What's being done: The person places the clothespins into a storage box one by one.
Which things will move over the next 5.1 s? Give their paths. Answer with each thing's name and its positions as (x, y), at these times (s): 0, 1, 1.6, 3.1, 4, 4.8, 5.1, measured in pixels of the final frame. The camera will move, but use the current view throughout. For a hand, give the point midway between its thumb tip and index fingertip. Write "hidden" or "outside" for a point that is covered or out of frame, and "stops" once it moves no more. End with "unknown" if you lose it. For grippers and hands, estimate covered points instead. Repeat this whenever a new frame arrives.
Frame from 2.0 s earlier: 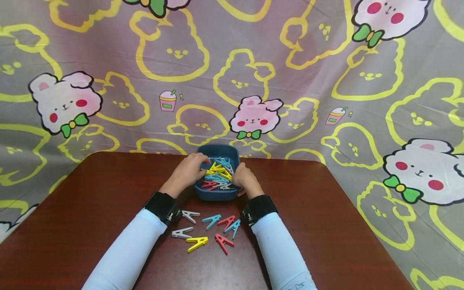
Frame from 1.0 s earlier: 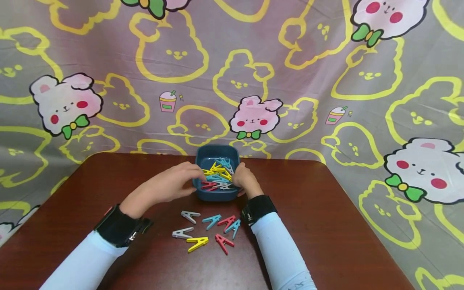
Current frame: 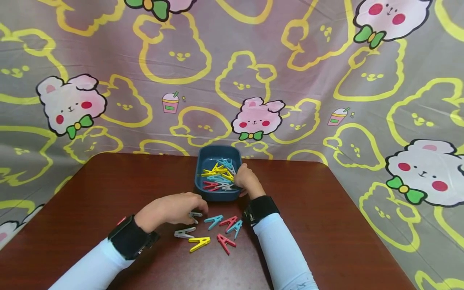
gray clothespin: (194, 216) (196, 215) (195, 213) (207, 170) (210, 160) (210, 163) (210, 164)
left hand: (200, 222) (198, 221) (197, 219) (208, 172) (209, 156) (212, 160) (206, 158)

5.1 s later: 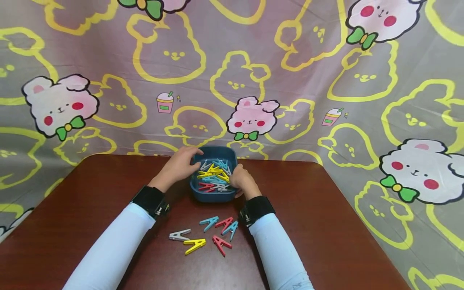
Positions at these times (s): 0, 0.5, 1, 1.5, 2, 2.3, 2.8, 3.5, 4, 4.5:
gray clothespin: (179, 236) (179, 236) (179, 236) (179, 236) (179, 236) (179, 236) (181, 236) (182, 234) (186, 230) (196, 211)
left hand: (201, 159) (196, 166) (197, 199) (191, 235) (187, 238) (186, 237) (186, 236) (187, 234) (188, 234) (199, 215)

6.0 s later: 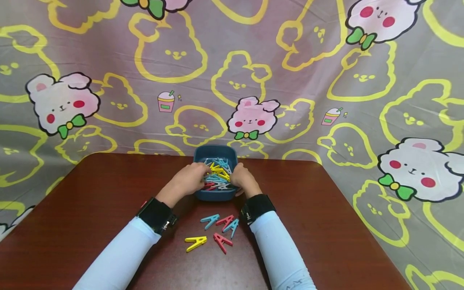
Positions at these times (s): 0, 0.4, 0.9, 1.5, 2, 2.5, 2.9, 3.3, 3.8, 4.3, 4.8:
yellow clothespin: (196, 242) (196, 242) (196, 242) (196, 242) (193, 247) (192, 245) (191, 244) (206, 233) (210, 226) (206, 182) (207, 166)
left hand: (207, 179) (209, 180) (209, 180) (213, 227) (207, 248) unknown

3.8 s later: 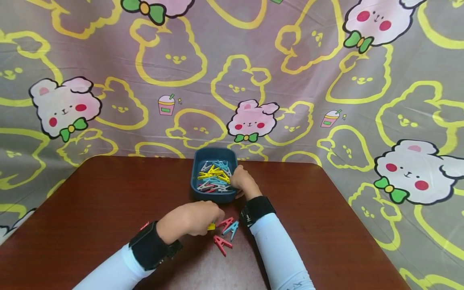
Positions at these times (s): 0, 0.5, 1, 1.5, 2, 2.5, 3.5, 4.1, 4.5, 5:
yellow clothespin: (210, 227) (206, 184) (207, 168) (208, 171) (208, 174) (208, 175) hidden (204, 181) stops
left hand: (210, 233) (209, 189) (210, 170) (210, 171) (208, 172) (208, 174) (216, 195) (221, 218) (217, 225) (212, 224)

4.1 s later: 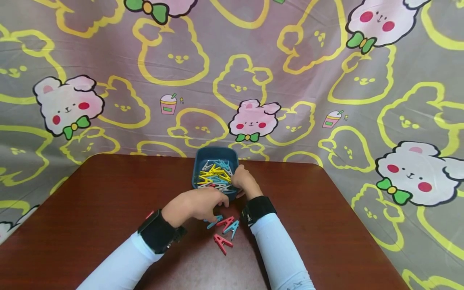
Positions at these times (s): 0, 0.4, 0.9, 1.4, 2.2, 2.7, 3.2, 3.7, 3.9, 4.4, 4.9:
blue clothespin: (215, 221) (216, 219) (215, 218) (216, 219) (222, 193) (213, 176) (218, 182) stops
left hand: (222, 217) (218, 224) (213, 223) (214, 225) (223, 197) (213, 177) (217, 180) (196, 164) (196, 167) (198, 170) (198, 171)

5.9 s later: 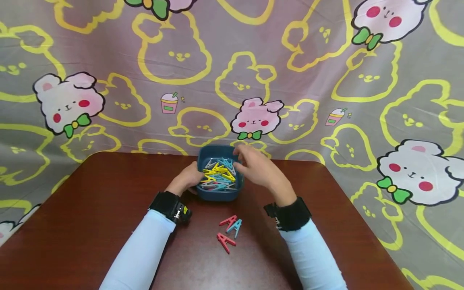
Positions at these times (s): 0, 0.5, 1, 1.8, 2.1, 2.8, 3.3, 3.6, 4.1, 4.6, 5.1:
red clothespin: (225, 241) (225, 241) (223, 242) (223, 245) (221, 249) (222, 229) (228, 165) (229, 148) (229, 156) (222, 166) (221, 170)
right hand: (233, 165) (228, 236) (224, 242) (227, 251) (224, 254) (223, 234) (227, 170) (227, 151) (227, 160) (222, 169) (221, 173)

